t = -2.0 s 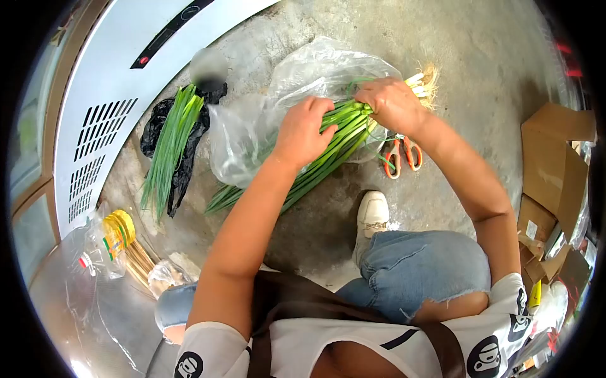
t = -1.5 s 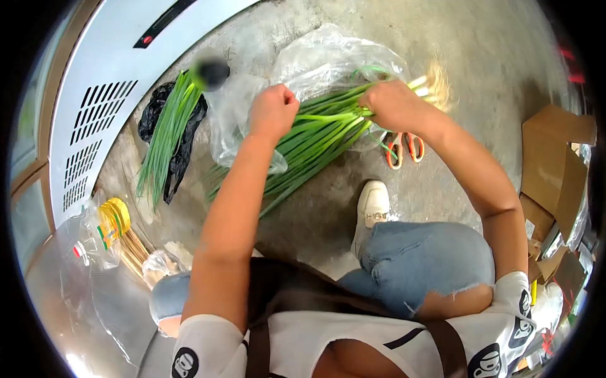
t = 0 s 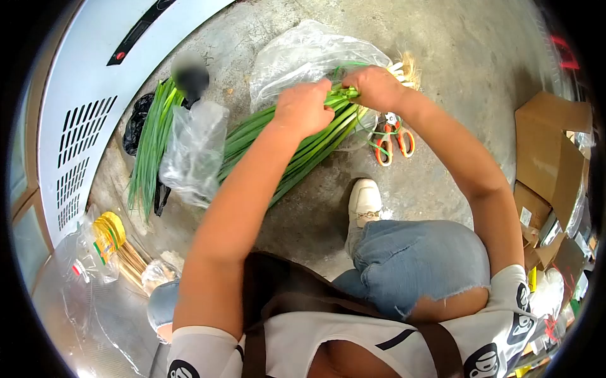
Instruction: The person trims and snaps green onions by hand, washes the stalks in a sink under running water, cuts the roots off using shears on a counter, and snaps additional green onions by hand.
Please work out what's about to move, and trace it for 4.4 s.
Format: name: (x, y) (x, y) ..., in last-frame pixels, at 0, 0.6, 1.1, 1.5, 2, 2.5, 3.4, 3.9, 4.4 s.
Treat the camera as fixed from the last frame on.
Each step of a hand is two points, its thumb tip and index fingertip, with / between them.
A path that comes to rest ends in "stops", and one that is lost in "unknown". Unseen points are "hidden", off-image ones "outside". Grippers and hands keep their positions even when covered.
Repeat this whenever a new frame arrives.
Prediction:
bunch of green onion stalks with roots: (377, 85) (370, 78) (375, 76) (371, 85) (379, 91) (373, 68) (374, 70) (372, 77) (371, 80)
left hand: (324, 109)/(322, 97) (296, 80)/(291, 80) (316, 112)/(311, 103) (300, 95)/(294, 93) (323, 96)/(314, 88) (314, 86)/(310, 77) (331, 86)/(328, 78) (315, 87)/(312, 80) (301, 83)/(295, 78)
right hand: (353, 100)/(347, 90) (340, 89)/(343, 78) (356, 87)/(348, 80) (350, 97)/(347, 86) (354, 93)/(364, 97) (359, 74)/(349, 66) (353, 79)/(347, 70) (361, 87)/(355, 78) (349, 86)/(344, 76)

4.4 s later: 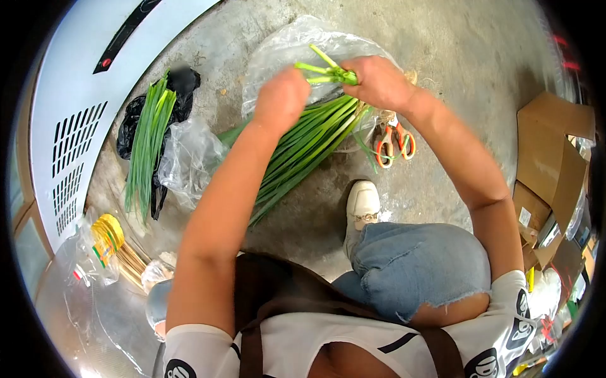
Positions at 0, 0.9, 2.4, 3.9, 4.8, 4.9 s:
bunch of green onion stalks with roots: (371, 80) (373, 77) (368, 86) (355, 97) (349, 97) (349, 96)
handful of green onion leaves: (241, 135) (238, 127) (228, 116) (170, 151) stops
left hand: (297, 83)/(290, 78) (323, 96)/(315, 88) (316, 108)/(313, 96) (276, 110)/(255, 81) (304, 106)/(301, 102) (296, 99)/(293, 96)
right hand: (348, 87)/(343, 76) (360, 86)/(355, 82) (351, 94)/(352, 90) (337, 104)/(329, 93) (326, 106)/(323, 97) (325, 104)/(323, 97)

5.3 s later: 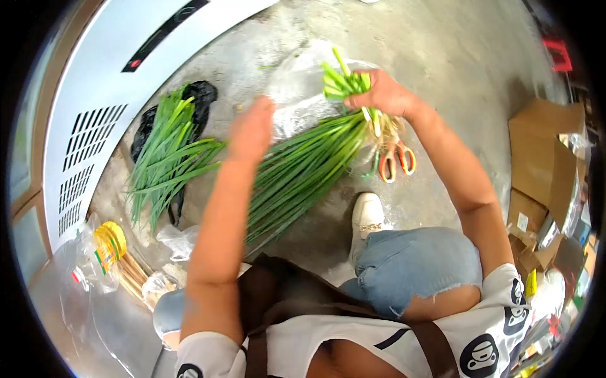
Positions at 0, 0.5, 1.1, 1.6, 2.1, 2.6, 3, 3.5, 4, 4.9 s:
bunch of green onion stalks with roots: (365, 99) (369, 87) (204, 109) hidden hidden hidden hidden hidden (481, 250) (58, 288)
orange-handled scissors: (395, 158) (395, 158) (392, 146) (446, 239) (471, 256) (477, 282) (482, 261) hidden (509, 225) outside
green plastic tie string: (371, 168) (371, 168) (284, 104) outside (498, 315) hidden hidden hidden hidden hidden
left hand: (269, 111)/(264, 111) (393, 105)/(375, 61) (216, 92)/(208, 74) unknown
right hand: (348, 103)/(342, 91) (348, 72)/(348, 56) (384, 160)/(397, 139) (438, 224)/(445, 213) (453, 260)/(454, 235) (464, 287)/(458, 267) (469, 257)/(474, 252) unknown

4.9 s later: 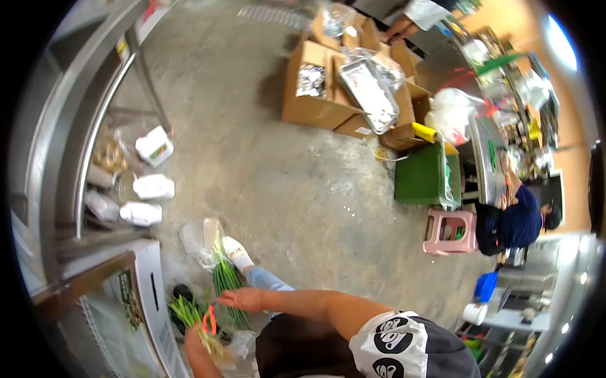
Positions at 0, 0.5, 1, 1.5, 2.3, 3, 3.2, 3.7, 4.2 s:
bunch of green onion stalks with roots: (201, 331) (241, 337) (455, 172) (480, 148) (474, 183) (499, 270) (500, 272) (504, 276) hidden
orange-handled scissors: (209, 319) (249, 329) (467, 162) (493, 204) (505, 223) (507, 289) (510, 276) (514, 233) (509, 206)
green plastic tie string: hidden hidden (456, 194) (477, 162) hidden hidden hidden hidden hidden
left hand: (201, 325)/(203, 325) (277, 348)/(260, 345) (459, 173)/(450, 175) (482, 145)/(476, 142) (475, 184)/(471, 184) (502, 268)/(499, 268) (503, 269)/(500, 268) (503, 270)/(501, 270) (504, 258)/(502, 258)
right hand: (239, 307)/(217, 300) (242, 335)/(225, 317) (473, 164)/(461, 163) (496, 207)/(492, 205) (507, 228)/(504, 226) (507, 291)/(505, 290) (510, 279)/(508, 277) (515, 235)/(513, 233) (511, 206)/(510, 206)

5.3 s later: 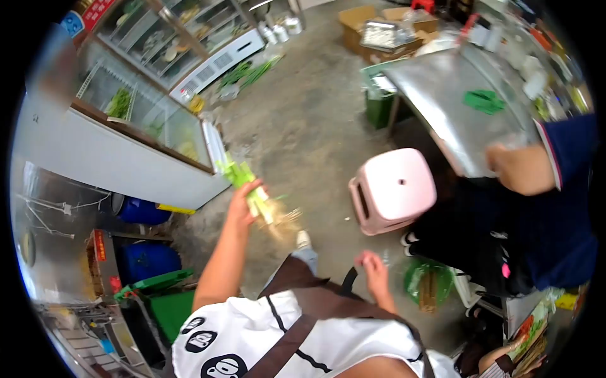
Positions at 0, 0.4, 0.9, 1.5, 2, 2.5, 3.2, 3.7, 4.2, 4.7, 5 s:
bunch of green onion stalks with roots: (258, 197) (241, 74) (238, 16) outside outside outside outside (494, 15) (548, 58) (569, 89) (571, 89)
large silver shears: hidden hidden hidden hidden hidden hidden hidden (552, 97) (552, 97) (547, 106) (561, 111)
green plastic tie string: hidden (265, 68) (261, 1) hidden hidden hidden hidden hidden hidden hidden hidden
left hand: (259, 180)/(260, 178) (242, 67)/(244, 64) (237, 12)/(239, 12) outside outside outside outside (494, 9)/(500, 18) (551, 60)/(550, 60) (572, 90)/(571, 91) (573, 90)/(573, 91)
right hand: (366, 257)/(363, 253) (248, 77)/(263, 72) (258, 1)/(255, 3) outside outside outside outside (493, 13)/(494, 16) (547, 56)/(550, 61) (550, 109)/(548, 107) (554, 116)/(553, 119)

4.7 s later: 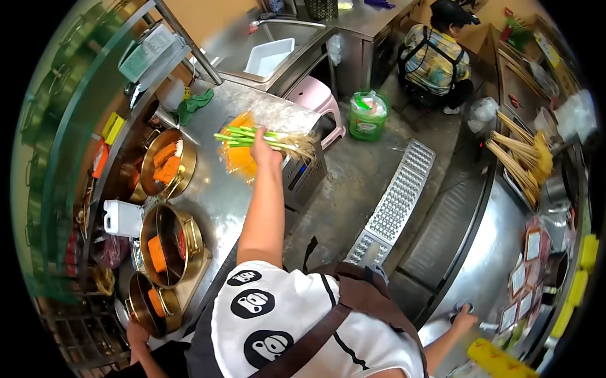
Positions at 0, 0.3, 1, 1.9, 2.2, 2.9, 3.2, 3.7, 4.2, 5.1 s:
bunch of green onion stalks with roots: (265, 142) (238, 117) (215, 105) (212, 107) (213, 112) (213, 112) (213, 112) (213, 112) (216, 113) (208, 98)
large silver shears: (469, 318) (455, 268) (360, 99) (240, 95) (242, 96) (233, 98) (240, 97) (250, 96) (256, 90) (247, 89)
left hand: (264, 128)/(263, 128) (235, 104)/(237, 105) (216, 109)/(217, 109) (214, 104)/(213, 103) (211, 110)/(208, 107) (209, 111)/(207, 111) (213, 119)/(208, 120) (212, 113)/(210, 113) (212, 117)/(209, 116) (215, 95)/(217, 99)
right hand: (467, 305)/(472, 315) (463, 282)/(467, 283) (359, 107)/(359, 100) (235, 92)/(241, 99) (237, 96)/(245, 101) (226, 97)/(237, 103) (234, 96)/(243, 101) (245, 96)/(253, 97) (251, 91)/(257, 91) (244, 89)/(248, 90)

